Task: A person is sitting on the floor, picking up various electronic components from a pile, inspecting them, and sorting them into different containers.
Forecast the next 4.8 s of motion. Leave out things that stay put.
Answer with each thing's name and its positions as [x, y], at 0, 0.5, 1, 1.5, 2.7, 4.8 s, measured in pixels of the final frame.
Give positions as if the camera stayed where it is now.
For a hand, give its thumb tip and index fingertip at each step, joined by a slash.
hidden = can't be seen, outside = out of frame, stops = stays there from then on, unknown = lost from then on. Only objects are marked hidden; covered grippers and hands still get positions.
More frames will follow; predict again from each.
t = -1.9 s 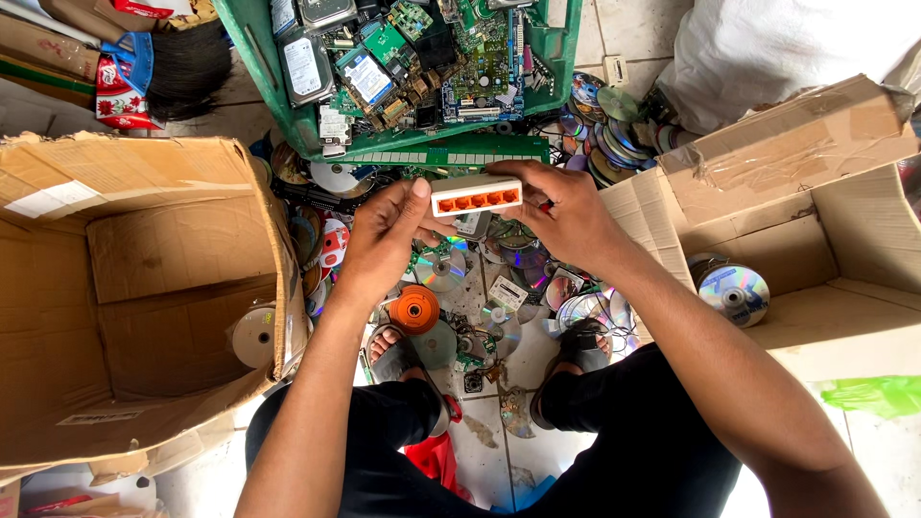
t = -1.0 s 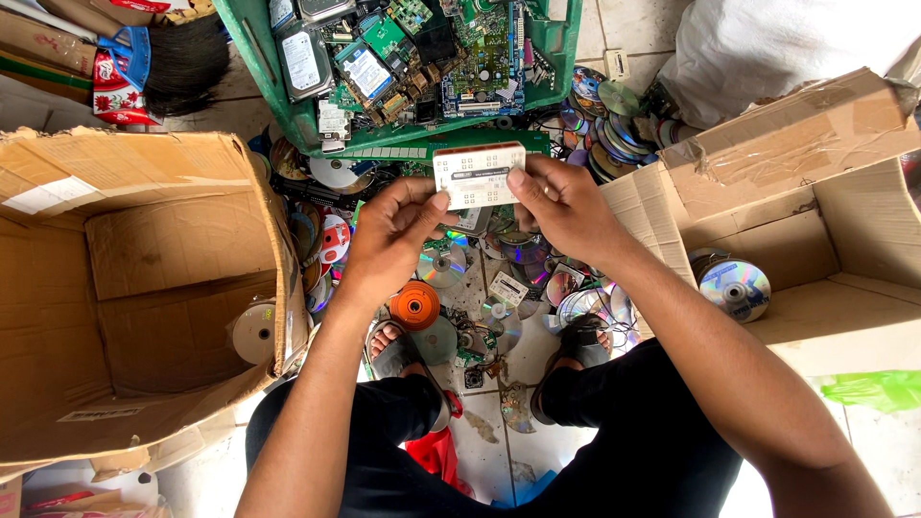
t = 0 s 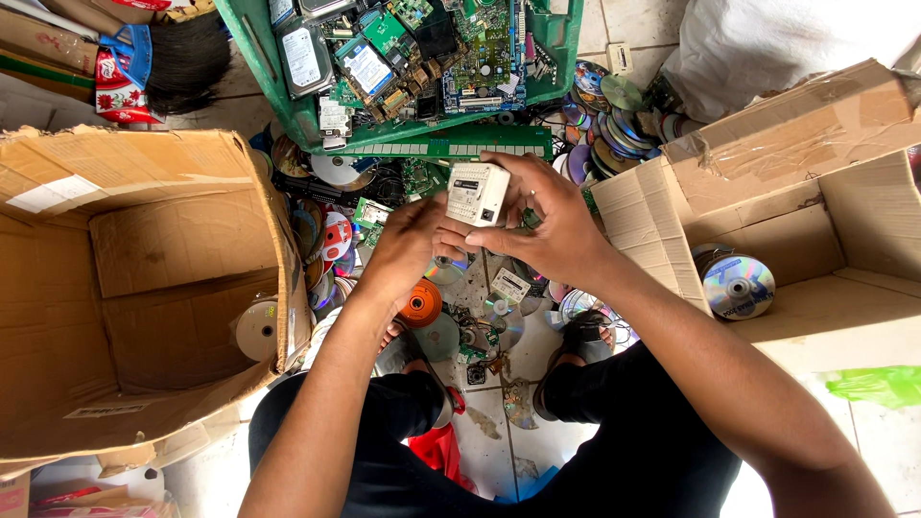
white network switch with orange ports: [476, 193] [475, 179] [494, 193] [478, 190] [491, 251] hidden
left hand: [444, 193]/[468, 204] [442, 184]/[457, 188] [513, 235]/[483, 214] [442, 209]/[442, 181] [465, 263]/[470, 225] unknown
right hand: [472, 239]/[488, 154] [486, 226]/[500, 146] [486, 208]/[489, 147] [501, 197]/[518, 165] [509, 245]/[503, 222] [532, 185]/[531, 183]

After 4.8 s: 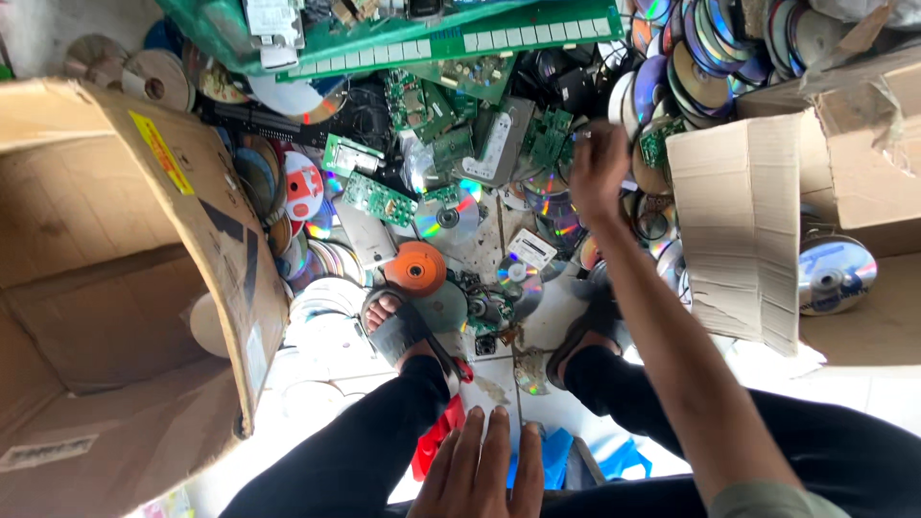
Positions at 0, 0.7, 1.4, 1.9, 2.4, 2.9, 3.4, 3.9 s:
green circuit board with white port block: hidden hidden hidden hidden [453, 277] [499, 219] [554, 228] [557, 204]
right hand: [588, 137]/[588, 134] [500, 185]/[499, 188] [452, 245]/[463, 240] [452, 292]/[445, 265] [452, 290]/[456, 274] [529, 220]/[518, 201] [671, 212]/[634, 146] [688, 189]/[685, 99]

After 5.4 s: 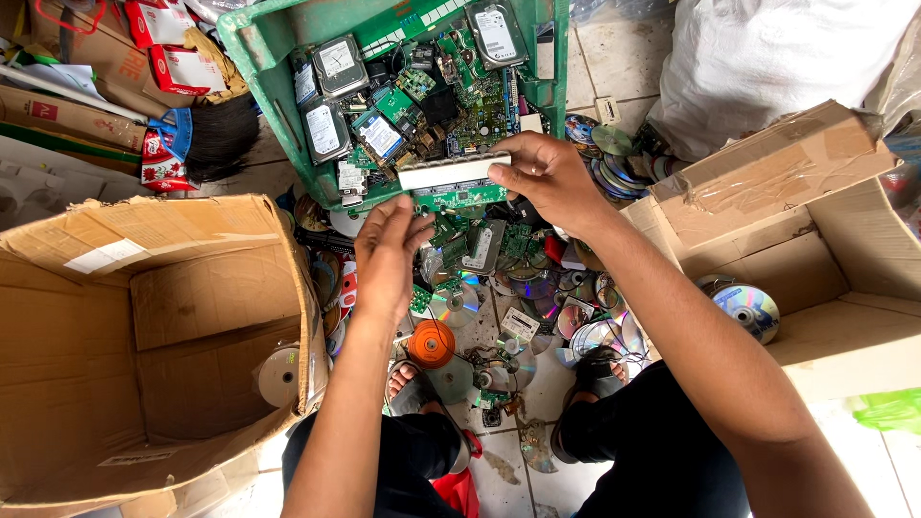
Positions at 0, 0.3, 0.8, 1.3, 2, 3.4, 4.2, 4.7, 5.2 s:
green circuit board with white port block: [456, 181] [455, 180] [435, 189] [444, 191] [452, 198] [457, 196] [459, 196] [430, 221] [390, 238]
left hand: [413, 203]/[410, 200] [398, 197]/[416, 204] [406, 218]/[384, 186] [418, 222]/[386, 180] [428, 221]/[398, 184] [436, 216]/[418, 209] [441, 219]/[418, 220] [385, 187]/[409, 194] [363, 197]/[395, 176]
right hand: [491, 169]/[490, 154] [491, 169]/[490, 157] [489, 197]/[480, 147] [490, 194]/[485, 172] [496, 189]/[494, 178] [484, 190]/[487, 182] [478, 199]/[496, 180] [437, 247]/[450, 216] [409, 299]/[418, 242]

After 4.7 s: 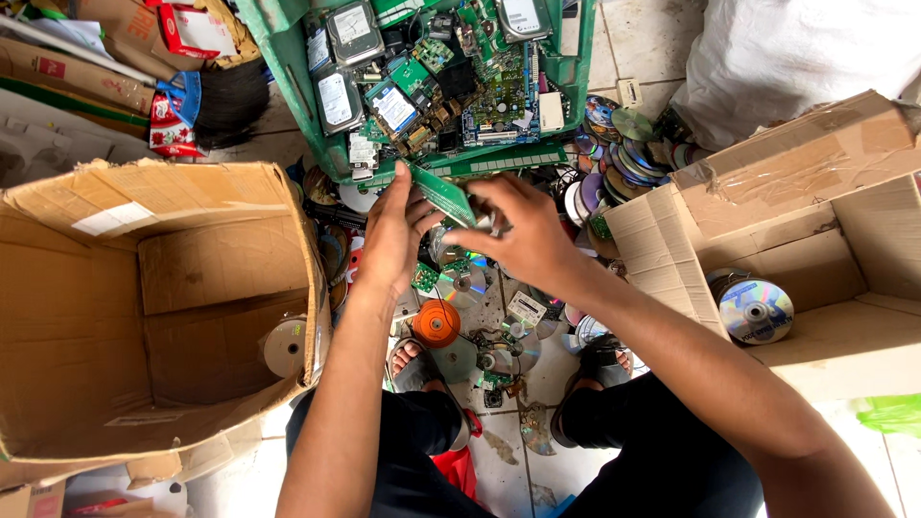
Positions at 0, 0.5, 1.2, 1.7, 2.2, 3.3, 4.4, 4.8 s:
green circuit board with white port block: [448, 199] [406, 214] [482, 162] [498, 166] [489, 234] [414, 76] hidden hidden
left hand: [403, 160]/[425, 170] [379, 170]/[412, 149] [441, 198]/[434, 155] [464, 209]/[467, 181] [469, 296]/[461, 266] [466, 310]/[462, 303] [561, 478]/[561, 447] [560, 497]/[560, 451]
right hand: [454, 227]/[469, 195] [422, 279]/[435, 220] [513, 154]/[509, 144] [527, 145]/[528, 122] [511, 217]/[517, 213] [415, 73]/[413, 75] [527, 307]/[522, 288] [494, 355]/[491, 345]

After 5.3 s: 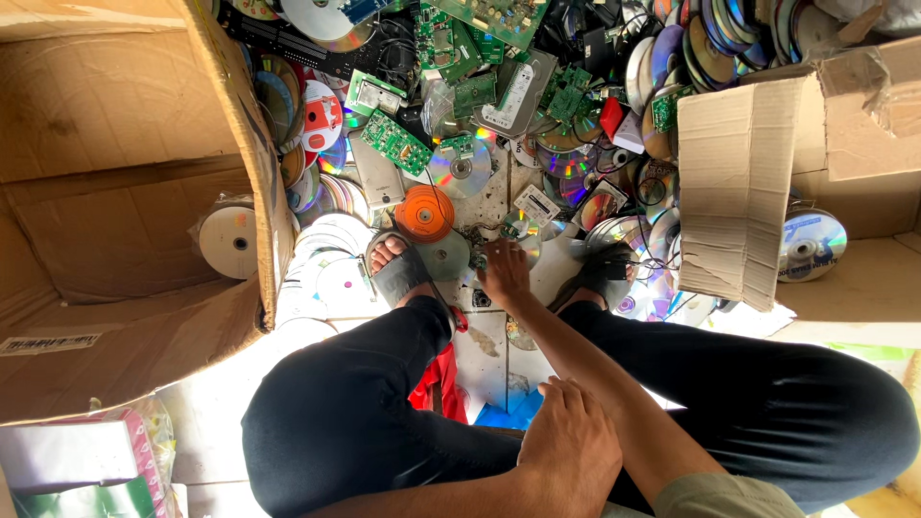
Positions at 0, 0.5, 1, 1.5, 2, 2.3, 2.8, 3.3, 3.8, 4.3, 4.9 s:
orange-topped bunch of discs: [424, 213] [424, 213] [422, 212] [426, 219] [465, 164] [454, 171] [520, 157] [577, 177] [687, 152] [636, 204] [655, 258]
left hand: [592, 464]/[587, 408] [600, 452]/[591, 397] [583, 433]/[571, 393] [583, 433]/[567, 395] [587, 419]/[572, 382] [587, 420]/[568, 382] [543, 357]/[557, 323] [509, 148]/[513, 132] [573, 145]/[520, 130] [600, 188]/[588, 162] [642, 226]/[641, 194]
right hand: [478, 269]/[487, 241] [469, 242]/[472, 246] [433, 235]/[458, 217] [439, 230]/[442, 229] [485, 176]/[493, 171] [456, 184]/[468, 178] [522, 168]/[522, 138] [600, 182]/[590, 126] [678, 176]/[685, 131] [580, 327]/[664, 154] [581, 291]/[673, 166]

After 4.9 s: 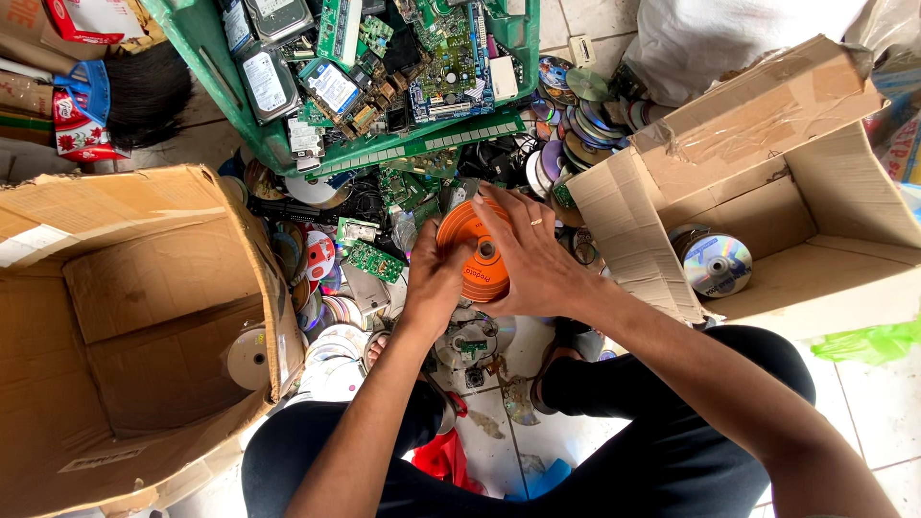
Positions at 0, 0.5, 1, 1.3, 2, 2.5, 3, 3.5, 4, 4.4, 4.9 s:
orange-topped bunch of discs: [485, 250] [486, 247] [452, 203] [475, 172] [463, 203] [343, 211] [249, 360] [265, 360] [246, 358] stops
small green circuit board: [374, 260] [374, 260] [374, 260] [374, 260] [374, 260] [374, 260] [374, 260] [374, 260] [374, 260] [374, 260] [403, 254]
left hand: [483, 239]/[478, 222] [482, 239]/[473, 212] [426, 204]/[424, 186] [438, 203]/[422, 189] [407, 205]/[409, 192] [305, 211]/[318, 218] [226, 349]/[230, 355] [250, 367]/[241, 359] [158, 396]/[170, 377] [167, 511]/[181, 505] [278, 402]/[271, 372]
right hand: [480, 301]/[471, 197] [479, 298]/[469, 193] [489, 211]/[509, 163] [511, 186]/[508, 182] [503, 203]/[498, 191] [500, 219]/[494, 187] [504, 226]/[496, 201] [487, 250]/[479, 225] [444, 301]/[449, 293] [388, 287]/[390, 251] [425, 247]/[427, 250]

